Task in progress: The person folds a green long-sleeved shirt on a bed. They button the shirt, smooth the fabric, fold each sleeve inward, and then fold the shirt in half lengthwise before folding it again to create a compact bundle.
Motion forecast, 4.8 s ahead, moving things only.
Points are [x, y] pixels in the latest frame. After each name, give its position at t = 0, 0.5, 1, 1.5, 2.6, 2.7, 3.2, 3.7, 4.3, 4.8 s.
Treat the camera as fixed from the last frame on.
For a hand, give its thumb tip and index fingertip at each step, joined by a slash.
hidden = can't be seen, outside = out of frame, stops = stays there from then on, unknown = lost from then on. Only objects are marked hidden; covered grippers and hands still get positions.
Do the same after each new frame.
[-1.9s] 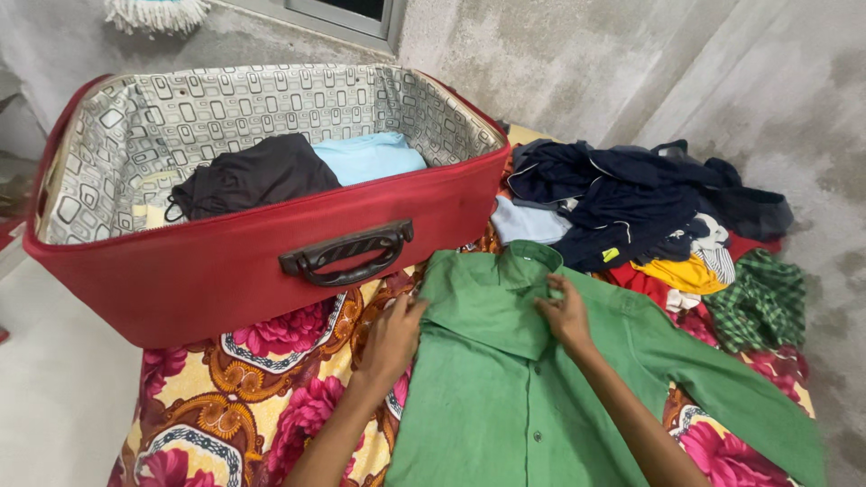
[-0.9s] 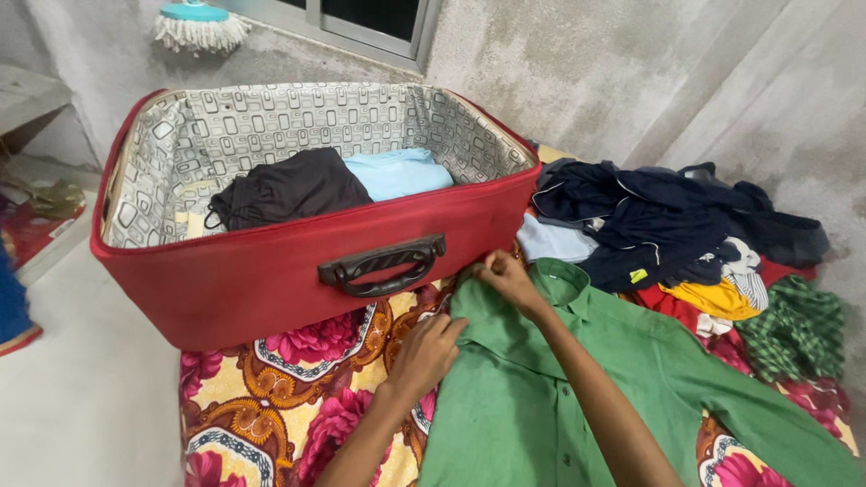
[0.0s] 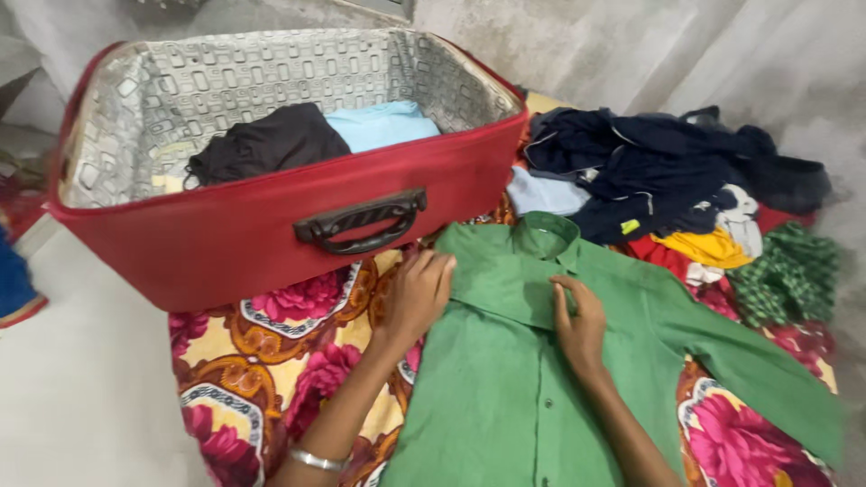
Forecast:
green long-sleeved shirt: [544, 368] [539, 373] [537, 376] [536, 377] [536, 377] [538, 377] [533, 374] [539, 372] [534, 377] [520, 373]
left hand: [459, 274]/[452, 264] [474, 264]/[454, 230] [439, 278]/[418, 270] [430, 251]/[427, 250] [456, 257]/[440, 248] [472, 270]/[458, 263] [488, 290]/[472, 255] [487, 288]/[474, 258] [671, 427]/[668, 419] [694, 432]/[691, 408]
right hand: [555, 290]/[554, 281] [523, 308]/[530, 285] [517, 312]/[523, 290] [532, 300]/[524, 288] [510, 315]/[518, 290] [507, 316]/[517, 288] [505, 319]/[523, 286] [726, 388]/[740, 373] [767, 410]/[773, 411] [813, 459]/[743, 450]

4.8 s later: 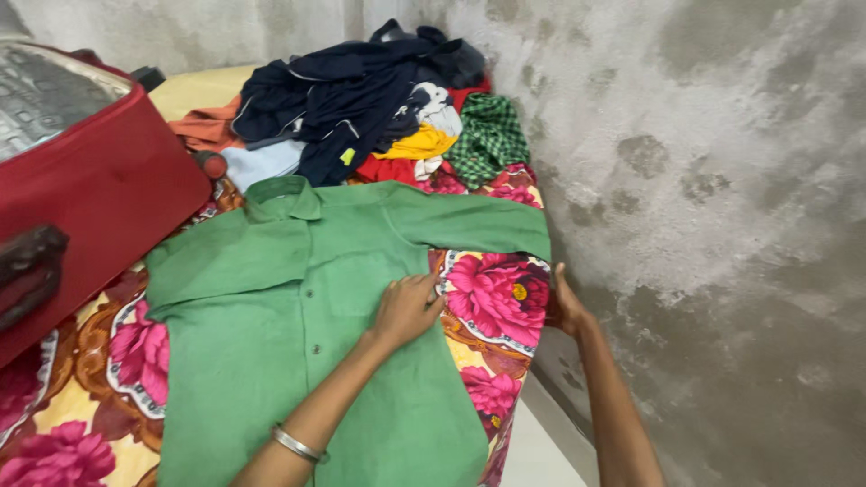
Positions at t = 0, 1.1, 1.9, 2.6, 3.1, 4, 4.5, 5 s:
left hand: [446, 297]/[440, 279] [442, 292]/[440, 285] [441, 289]/[439, 286] [442, 287]/[443, 281] [369, 258]/[356, 245] [393, 254]/[374, 220] [323, 238]/[297, 206] [318, 244]/[299, 210]
right hand: [562, 264]/[530, 284] [527, 247]/[523, 232] [459, 233]/[456, 232] [518, 208]/[530, 206] [378, 232]/[380, 228] [434, 219]/[431, 218] [403, 248]/[407, 213] [421, 248]/[424, 212]

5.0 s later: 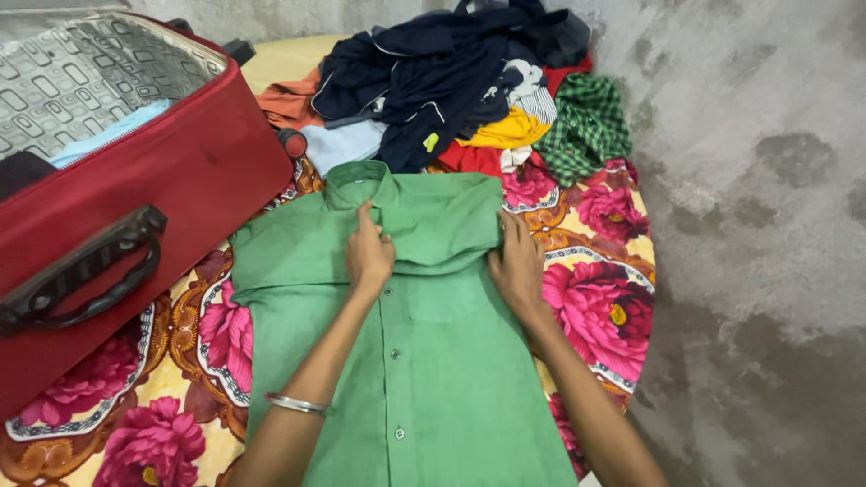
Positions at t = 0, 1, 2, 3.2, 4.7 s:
green long-sleeved shirt: [395, 329] [392, 326] [378, 323] [392, 326] [394, 329]
left hand: [384, 239]/[367, 203] [430, 260]/[436, 248] [485, 182]/[478, 183] [463, 231]/[449, 218] [358, 231]/[359, 228]
right hand: [496, 251]/[503, 212] [506, 247]/[501, 228] [509, 245]/[509, 227] [494, 224]/[498, 213] [457, 267]/[469, 237]

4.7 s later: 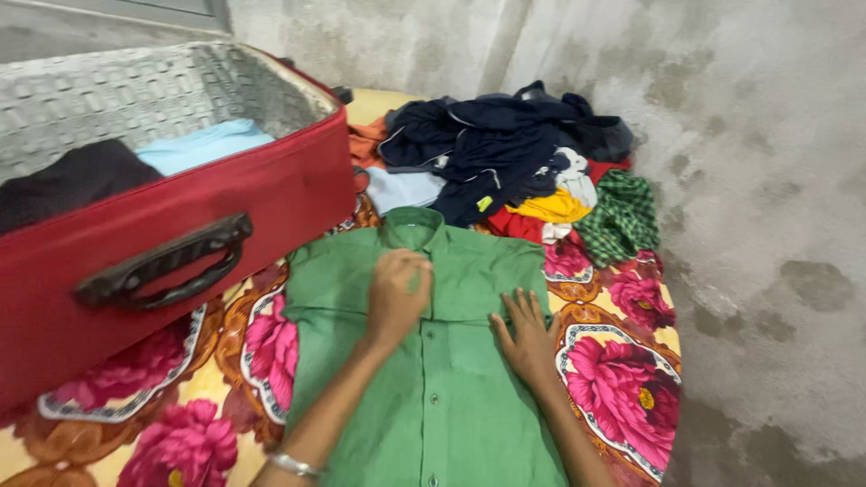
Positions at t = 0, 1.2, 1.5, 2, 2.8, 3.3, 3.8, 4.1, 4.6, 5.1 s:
green long-sleeved shirt: [432, 371] [429, 377] [429, 380] [432, 380] [443, 369] [447, 383] stops
left hand: [421, 273]/[421, 270] [318, 285]/[301, 277] [374, 316]/[364, 272] [383, 322]/[366, 292] [367, 325]/[363, 315] [378, 353]/[368, 323] [371, 348]/[373, 328] [373, 350]/[374, 321] [363, 373]/[364, 343] [365, 371]/[364, 349]
right hand: [493, 321]/[507, 295] [489, 324]/[502, 300] [490, 326]/[503, 303] [439, 316]/[442, 309] [386, 276]/[388, 267] [392, 280]/[405, 259] [400, 276]/[409, 262] [391, 273]/[410, 265] [391, 274]/[407, 265] [349, 296]/[359, 262]

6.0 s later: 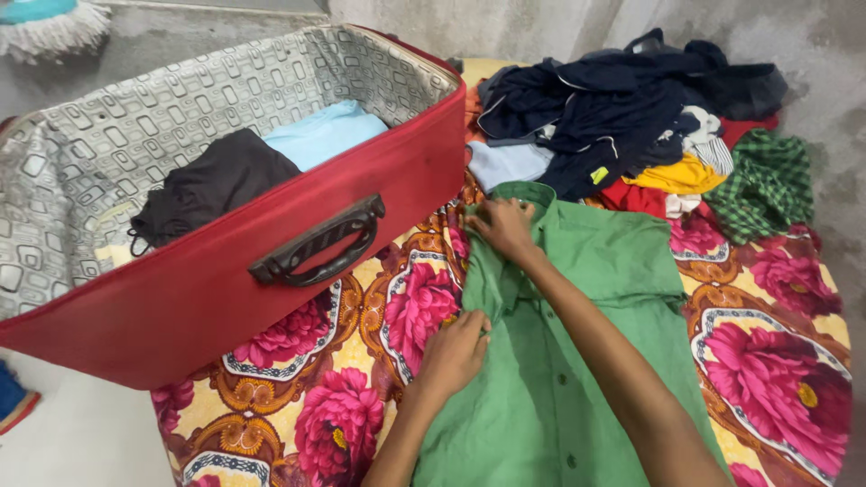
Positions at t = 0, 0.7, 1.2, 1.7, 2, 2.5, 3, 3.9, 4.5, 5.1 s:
green long-sleeved shirt: [568, 352] [568, 352] [569, 357] [571, 365] [581, 370] [584, 373] [590, 377] [591, 380] [590, 385] [573, 353]
left hand: [485, 339]/[483, 326] [483, 342]/[480, 329] [487, 341]/[485, 325] [464, 411]/[436, 391] [452, 478]/[425, 454] outside outside outside [579, 421]/[571, 403] [636, 290]/[626, 286]
right hand: [473, 218]/[483, 211] [481, 208]/[492, 203] [496, 249]/[497, 228] [505, 314]/[495, 301] [516, 309]/[507, 299] [539, 293]/[526, 284] [543, 291]/[533, 282] [496, 322]/[494, 297] [633, 281]/[622, 281] [657, 288]/[671, 273]

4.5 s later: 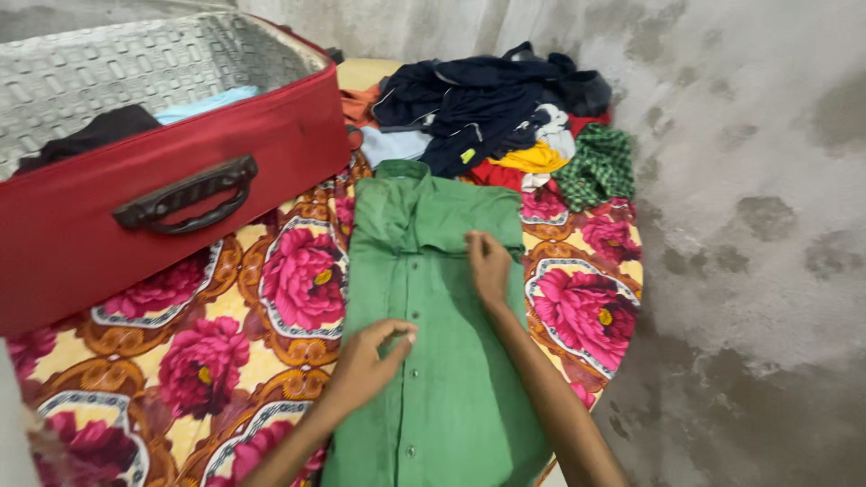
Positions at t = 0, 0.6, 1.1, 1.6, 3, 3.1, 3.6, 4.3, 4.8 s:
green long-sleeved shirt: [436, 318] [439, 305] [428, 296] [426, 294] [421, 285] [423, 287] [422, 309] [419, 317] [418, 318]
left hand: [412, 337]/[412, 328] [481, 245]/[477, 244] [479, 221]/[461, 214] [455, 209]/[436, 195] [475, 226]/[471, 213] [467, 237]/[467, 223] [454, 292]/[448, 267] [469, 279]/[449, 261] [454, 281]/[438, 241]
right hand: [475, 236]/[471, 239] [506, 247]/[518, 236] [483, 253]/[481, 236] [473, 269]/[472, 247] [454, 283]/[452, 266] [452, 284]/[452, 270] [446, 289]/[443, 269] [471, 384]/[481, 339] [458, 471]/[423, 425]

